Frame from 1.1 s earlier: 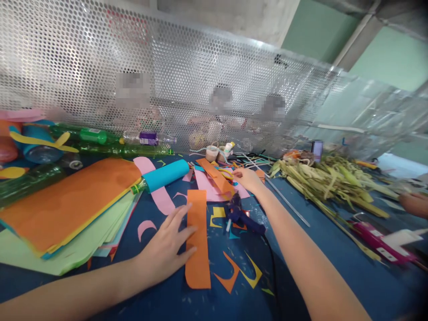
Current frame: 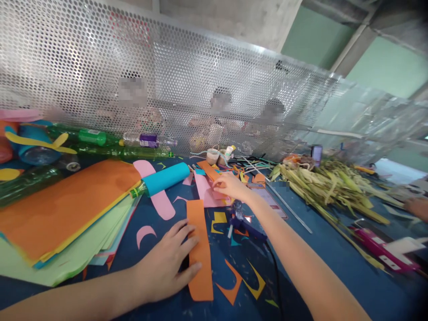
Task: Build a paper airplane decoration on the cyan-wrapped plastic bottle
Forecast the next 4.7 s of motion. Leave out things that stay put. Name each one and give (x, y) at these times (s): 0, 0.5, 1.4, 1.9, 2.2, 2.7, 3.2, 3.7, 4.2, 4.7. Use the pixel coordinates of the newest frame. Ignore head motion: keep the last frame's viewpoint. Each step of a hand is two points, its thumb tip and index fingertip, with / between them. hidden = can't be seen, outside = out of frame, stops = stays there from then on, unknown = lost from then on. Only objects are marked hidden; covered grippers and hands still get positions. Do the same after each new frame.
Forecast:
beige pen: hidden hidden hidden (210, 174) (203, 198) (191, 214) (187, 211) (213, 243) (216, 244) (218, 247)
left hand: (197, 266)/(201, 241) (199, 302)/(205, 249) (199, 302)/(207, 253) (199, 277)/(206, 238) (185, 224)/(187, 208) (190, 231)/(191, 216) (189, 227)/(192, 215) (186, 237)/(190, 227) (196, 247)/(196, 252) (195, 252)/(195, 260)
right hand: (216, 187)/(216, 186) (217, 184)/(218, 186) (206, 181)/(207, 175) (214, 162)/(212, 163) (206, 179)/(207, 180) (205, 171)/(201, 173) (205, 178)/(209, 181) (208, 229)/(199, 237) (198, 242)/(209, 241) (200, 243)/(209, 246)

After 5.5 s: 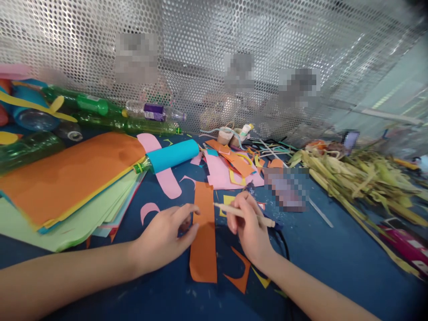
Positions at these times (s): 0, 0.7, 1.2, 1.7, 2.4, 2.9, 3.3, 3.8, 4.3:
orange paper strip: (203, 233) (208, 237) (209, 256) stops
beige pen: (239, 213) (235, 215) (226, 210) (225, 211) (224, 214) (221, 216) (220, 216) (224, 210) (222, 211)
left hand: (195, 224)/(200, 215) (197, 250)/(206, 237) (200, 269)/(206, 260) (199, 259)/(206, 242) (201, 260)/(204, 248) (201, 260)/(207, 246) stops
right hand: (238, 198)/(236, 212) (227, 205)/(228, 213) (224, 201)/(221, 208) (221, 201)/(218, 207) (217, 207)/(216, 208) (212, 210)/(214, 213) (212, 210)/(214, 211) (218, 201)/(223, 208) (214, 205)/(222, 208)

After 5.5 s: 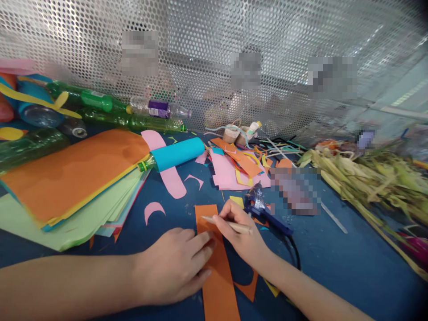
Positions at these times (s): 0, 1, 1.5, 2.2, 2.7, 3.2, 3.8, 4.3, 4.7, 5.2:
beige pen: (227, 225) (224, 225) (224, 225) (229, 226) (235, 230) (237, 233) (226, 225) (224, 226) (228, 222) (244, 213)
left hand: (208, 270)/(214, 250) (209, 267)/(212, 251) (210, 268)/(212, 253) (209, 268)/(214, 249) (209, 268)/(215, 249) (209, 267)/(216, 246) (209, 268)/(215, 249) (208, 268)/(213, 252) (209, 267)/(215, 251) (202, 255)/(213, 235)
right hand: (216, 216)/(226, 224) (213, 217)/(222, 225) (211, 218)/(221, 226) (217, 214)/(226, 223) (223, 219)/(233, 227) (226, 222)/(239, 231) (213, 217)/(222, 225) (212, 218)/(222, 227) (219, 212)/(225, 223) (237, 203)/(233, 206)

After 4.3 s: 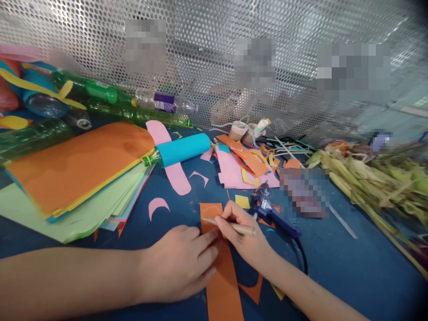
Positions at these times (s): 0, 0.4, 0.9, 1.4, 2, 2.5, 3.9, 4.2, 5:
orange paper strip: (221, 262) (220, 263) (221, 258) (207, 243) (218, 249) (241, 266) (223, 262) stops
beige pen: (231, 226) (235, 222) (252, 214) (267, 223) (262, 217) (250, 217) (233, 222) (233, 224) (232, 225)
left hand: (213, 268)/(217, 251) (214, 267)/(220, 250) (207, 254)/(218, 234) (205, 225)/(205, 230) (212, 232)/(207, 233) (218, 273)/(241, 266) (214, 269)/(222, 237) (213, 270)/(220, 238) (212, 271)/(217, 242)
right hand: (218, 217)/(229, 226) (226, 212)/(232, 222) (245, 203)/(240, 206) (256, 202)/(238, 204) (241, 205)/(249, 199) (232, 208)/(235, 201) (221, 214)/(229, 222) (220, 215)/(229, 225) (220, 214)/(225, 223)

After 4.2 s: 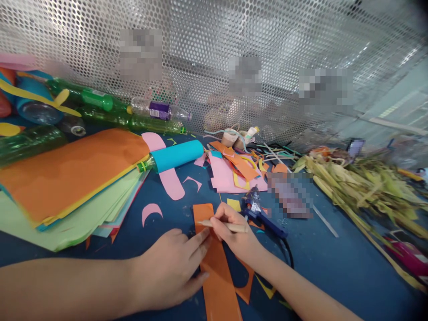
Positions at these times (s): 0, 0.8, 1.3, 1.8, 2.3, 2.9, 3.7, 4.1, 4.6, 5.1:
beige pen: (224, 226) (223, 228) (230, 230) (233, 229) (224, 224) (233, 220) (228, 227) (226, 224) (222, 227) (241, 198)
left hand: (205, 272)/(212, 241) (204, 273)/(209, 244) (204, 272)/(212, 239) (204, 272)/(212, 240) (205, 271)/(212, 240) (204, 268)/(212, 240) (192, 222)/(203, 212) (195, 226)/(206, 210) (193, 232)/(205, 228) (200, 227)/(202, 202)
right hand: (212, 218)/(220, 227) (212, 217)/(217, 225) (219, 220)/(228, 228) (220, 218)/(230, 227) (214, 216)/(223, 224) (225, 210)/(229, 217) (226, 218)/(232, 231) (220, 214)/(227, 224) (215, 214)/(225, 229) (232, 198)/(232, 190)

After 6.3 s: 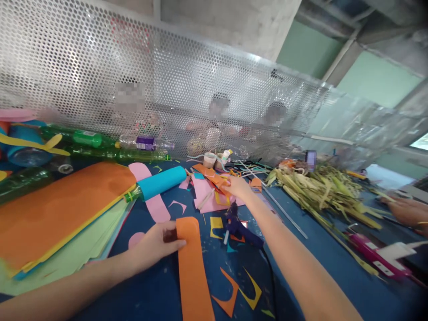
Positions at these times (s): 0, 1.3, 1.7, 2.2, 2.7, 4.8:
orange paper strip: (192, 270) (177, 267) (177, 267) (186, 254) (182, 221) (177, 222)
scissors with red and yellow handles: hidden (230, 173) (245, 173) (236, 176) (208, 220) (209, 220)
left hand: (189, 242)/(195, 232) (186, 230)/(187, 237) (186, 230)/(183, 239) (190, 208)/(193, 210) (187, 186)/(188, 189) (184, 186)/(186, 190)
right hand: (223, 186)/(225, 182) (230, 176)/(229, 171) (256, 179)/(252, 173) (223, 182)/(214, 189) (204, 213)/(200, 232) (202, 214)/(207, 228)

